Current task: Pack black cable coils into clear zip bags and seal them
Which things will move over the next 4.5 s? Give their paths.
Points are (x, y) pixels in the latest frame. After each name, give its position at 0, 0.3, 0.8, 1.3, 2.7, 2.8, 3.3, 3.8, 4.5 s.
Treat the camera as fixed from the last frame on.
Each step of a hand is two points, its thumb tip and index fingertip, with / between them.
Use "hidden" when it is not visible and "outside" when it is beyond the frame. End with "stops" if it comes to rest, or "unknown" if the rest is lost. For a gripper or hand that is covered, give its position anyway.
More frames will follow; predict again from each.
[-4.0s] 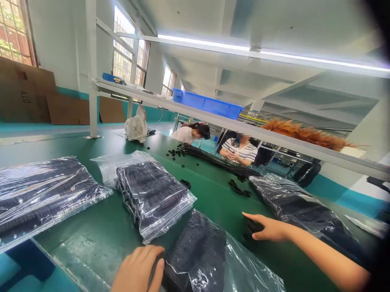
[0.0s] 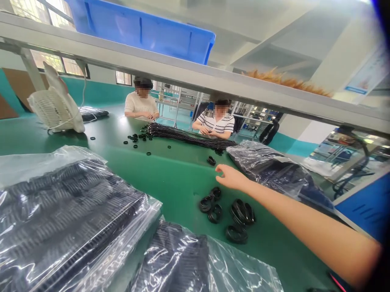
black cable coil: (214, 213) (214, 213) (214, 213) (217, 216) (230, 256) (231, 258) (229, 257) (224, 256) (217, 250)
black cable coil: (211, 161) (208, 160) (222, 187) (232, 198) stops
right hand: (215, 178)/(215, 173) (211, 164)/(213, 162) (224, 190)/(228, 190) (216, 227)/(219, 216) (254, 283)/(233, 262) (254, 275)/(234, 269) (248, 281)/(231, 269) (236, 282)/(227, 276) (233, 278)/(235, 277)

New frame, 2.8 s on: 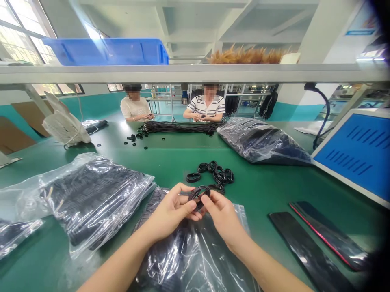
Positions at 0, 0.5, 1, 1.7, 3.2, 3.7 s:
left hand: (199, 201)/(194, 193) (198, 199)/(191, 195) (194, 194)/(190, 194) (192, 190)/(187, 193) (199, 201)/(207, 198) (198, 203)/(201, 188)
right hand: (201, 195)/(197, 200) (198, 200)/(196, 201) (194, 204)/(194, 205) (196, 205)/(200, 206) (207, 202)/(206, 201) (201, 207)/(199, 210)

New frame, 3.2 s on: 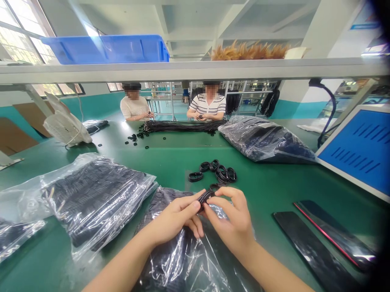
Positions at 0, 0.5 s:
left hand: (202, 201)/(210, 197) (202, 202)/(204, 187)
right hand: (210, 201)/(209, 201) (204, 206)/(202, 210)

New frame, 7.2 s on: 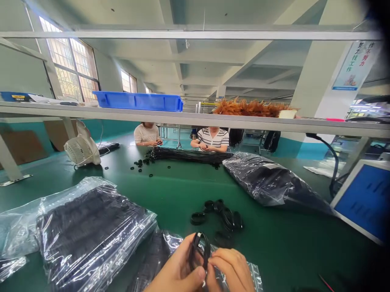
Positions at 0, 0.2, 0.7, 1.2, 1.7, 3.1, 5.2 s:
clear zip bag partly filled with cable coils: (171, 260) (171, 260) (171, 260) (171, 260) (171, 260) outside outside
black cable coil: (199, 252) (198, 255) (199, 261) (206, 261) (203, 259) (250, 267) hidden
left hand: (204, 272)/(207, 242) (204, 280)/(209, 248) (201, 282)/(211, 255) (202, 271)/(218, 268) (205, 270)/(215, 259) outside unknown
right hand: (214, 263)/(208, 265) (212, 268)/(207, 261) (211, 277)/(205, 280) (211, 274)/(207, 265) (206, 266)/(205, 275) (268, 270)/(245, 244) unknown

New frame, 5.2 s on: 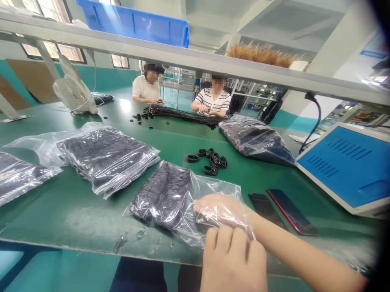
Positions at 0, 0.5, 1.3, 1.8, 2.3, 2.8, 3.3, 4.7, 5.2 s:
clear zip bag partly filled with cable coils: (186, 204) (187, 206) (185, 207) (185, 210) (183, 217) (180, 210) (180, 196) hidden (180, 204)
black cable coil: hidden hidden (183, 242) (179, 247) (176, 255) (176, 234) hidden hidden hidden
black cable coil: (210, 170) (210, 170) (210, 170) (210, 170) (210, 170) (210, 170) (210, 170) (235, 202) (201, 238)
left hand: (247, 247)/(253, 262) (252, 250)/(253, 261) (178, 249)/(182, 240) (174, 254)/(173, 245) (163, 262)/(167, 259) (166, 245)/(172, 235) (161, 234)/(168, 227) unknown

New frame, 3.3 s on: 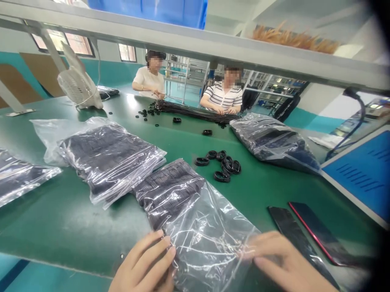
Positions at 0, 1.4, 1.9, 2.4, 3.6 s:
clear zip bag partly filled with cable coils: (192, 219) hidden (194, 227) (195, 228) (196, 217)
black cable coil: (222, 176) (255, 220) (215, 268) (195, 252) hidden
right hand: (249, 249)/(237, 246) (266, 233)/(255, 220) (226, 282)/(214, 253) (185, 235)/(186, 231) (254, 217)/(246, 228)

